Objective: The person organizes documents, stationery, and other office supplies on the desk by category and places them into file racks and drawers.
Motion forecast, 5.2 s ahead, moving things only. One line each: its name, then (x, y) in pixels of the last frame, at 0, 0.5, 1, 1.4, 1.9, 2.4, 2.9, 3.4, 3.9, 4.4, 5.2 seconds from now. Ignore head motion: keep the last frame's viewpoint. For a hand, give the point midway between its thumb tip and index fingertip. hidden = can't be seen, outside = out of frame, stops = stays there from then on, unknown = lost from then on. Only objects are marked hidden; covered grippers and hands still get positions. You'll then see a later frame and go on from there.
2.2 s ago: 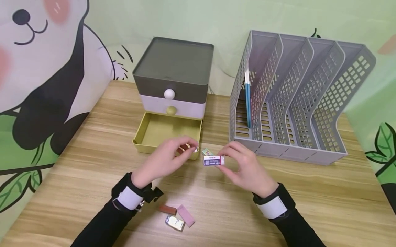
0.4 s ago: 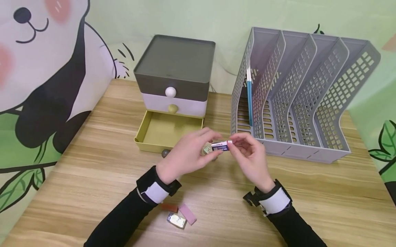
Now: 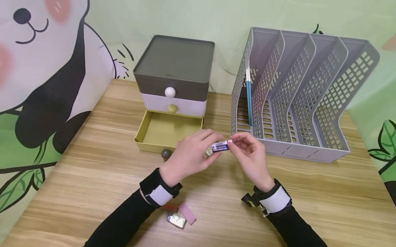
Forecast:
eraser in dark blue and white sleeve: (220, 146) (215, 139) (183, 129) (172, 131) (174, 143) (175, 142) hidden hidden hidden hidden hidden
green patterned eraser: (209, 152) (209, 152) (209, 152) (209, 152) (209, 152) (209, 152) (209, 152) (209, 152) (209, 150) (208, 152) (215, 131)
left hand: (219, 145) (212, 137) (184, 127) (172, 132) (171, 137) (174, 139) (177, 133) (191, 133) (192, 133) (193, 134) (205, 126)
right hand: (225, 140) (224, 139) (205, 144) (196, 147) (197, 147) (198, 149) (206, 145) (210, 150) (206, 160) (207, 159) (215, 140)

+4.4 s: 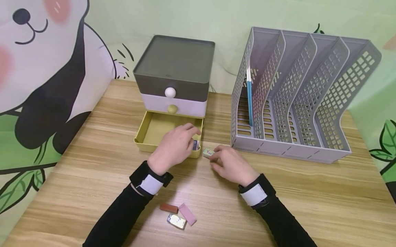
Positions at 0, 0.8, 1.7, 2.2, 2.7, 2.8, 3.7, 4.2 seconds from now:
green patterned eraser: (209, 154) (216, 132) (211, 134) (202, 131) (168, 133) (166, 136) (166, 139) (167, 142)
left hand: (194, 134) (205, 127) (205, 128) (200, 124) (173, 124) (172, 127) (167, 132) (170, 136)
right hand: (208, 160) (215, 141) (215, 135) (210, 138) (198, 149) (198, 152) unknown

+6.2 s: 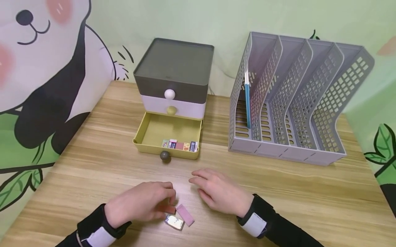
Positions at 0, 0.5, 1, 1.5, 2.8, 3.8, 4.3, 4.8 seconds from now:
brown eraser: (168, 209) (170, 209) (171, 208) (171, 179) (153, 129) (156, 138) (159, 142) (159, 143)
left hand: (169, 204) (169, 203) (170, 201) (174, 177) (159, 132) (159, 136) (160, 138) (163, 136)
right hand: (192, 181) (194, 180) (195, 179) (198, 171) (194, 155) (194, 155) unknown

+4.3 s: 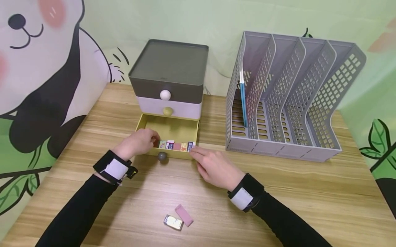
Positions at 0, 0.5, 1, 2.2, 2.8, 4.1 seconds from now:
white eraser in printed wrapper: (173, 222) (173, 222) (173, 222) (189, 183) (189, 185) (197, 168)
long pink eraser: (184, 215) (184, 215) (184, 215) (196, 178) stops
left hand: (157, 139) (160, 137) (176, 185) (190, 179) (185, 184) (192, 165)

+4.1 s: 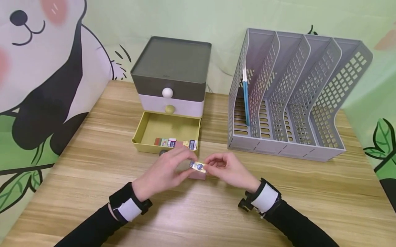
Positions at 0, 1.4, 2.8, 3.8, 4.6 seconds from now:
white eraser in printed wrapper: (199, 167) (153, 134) (152, 139) stops
left hand: (194, 163) (157, 129) (155, 137) (191, 163) (199, 174)
right hand: (202, 164) (196, 156) (197, 157) (210, 152) unknown

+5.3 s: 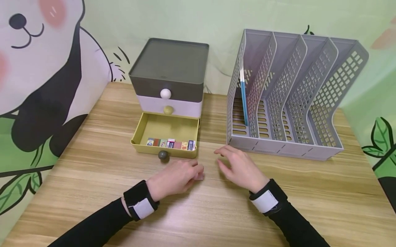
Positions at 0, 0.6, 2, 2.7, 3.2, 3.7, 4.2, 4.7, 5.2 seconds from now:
long pink eraser: (199, 176) (191, 167) hidden hidden hidden hidden hidden (144, 140) (144, 140)
left hand: (198, 174) (190, 165) (152, 126) (151, 130) (150, 131) (151, 133) (158, 135) (160, 149) (162, 158)
right hand: (212, 154) (208, 154) (193, 156) unknown

